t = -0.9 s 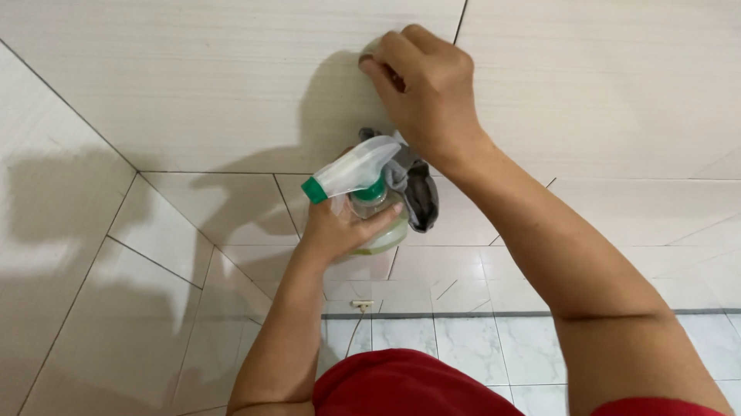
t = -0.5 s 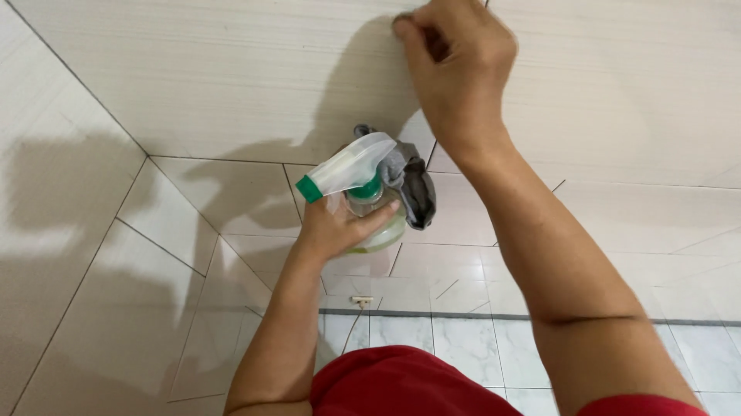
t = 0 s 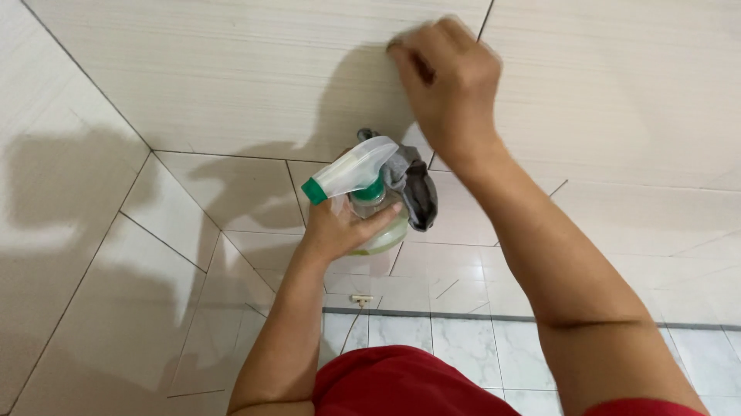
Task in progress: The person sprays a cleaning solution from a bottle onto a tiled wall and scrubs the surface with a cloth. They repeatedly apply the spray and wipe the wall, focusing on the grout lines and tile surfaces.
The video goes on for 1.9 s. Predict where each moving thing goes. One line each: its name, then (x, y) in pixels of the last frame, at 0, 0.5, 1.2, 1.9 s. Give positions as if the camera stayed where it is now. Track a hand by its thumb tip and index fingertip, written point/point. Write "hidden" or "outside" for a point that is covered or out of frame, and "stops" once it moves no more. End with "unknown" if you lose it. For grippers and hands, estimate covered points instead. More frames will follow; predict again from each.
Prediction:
clear spray bottle with green nozzle: (368, 199) (356, 198) (339, 210) (332, 212)
gray cloth: (415, 188) (396, 184) (376, 194) (367, 193)
small dark scrubbing pad: (417, 62) (404, 74) (424, 74) (396, 85)
left hand: (396, 208)/(373, 163) (384, 202)/(354, 151) (366, 215)/(343, 168) (360, 215)/(334, 170)
right hand: (389, 54)/(392, 58) (380, 65)/(383, 70) (396, 55)/(403, 64) (375, 60)/(385, 73)

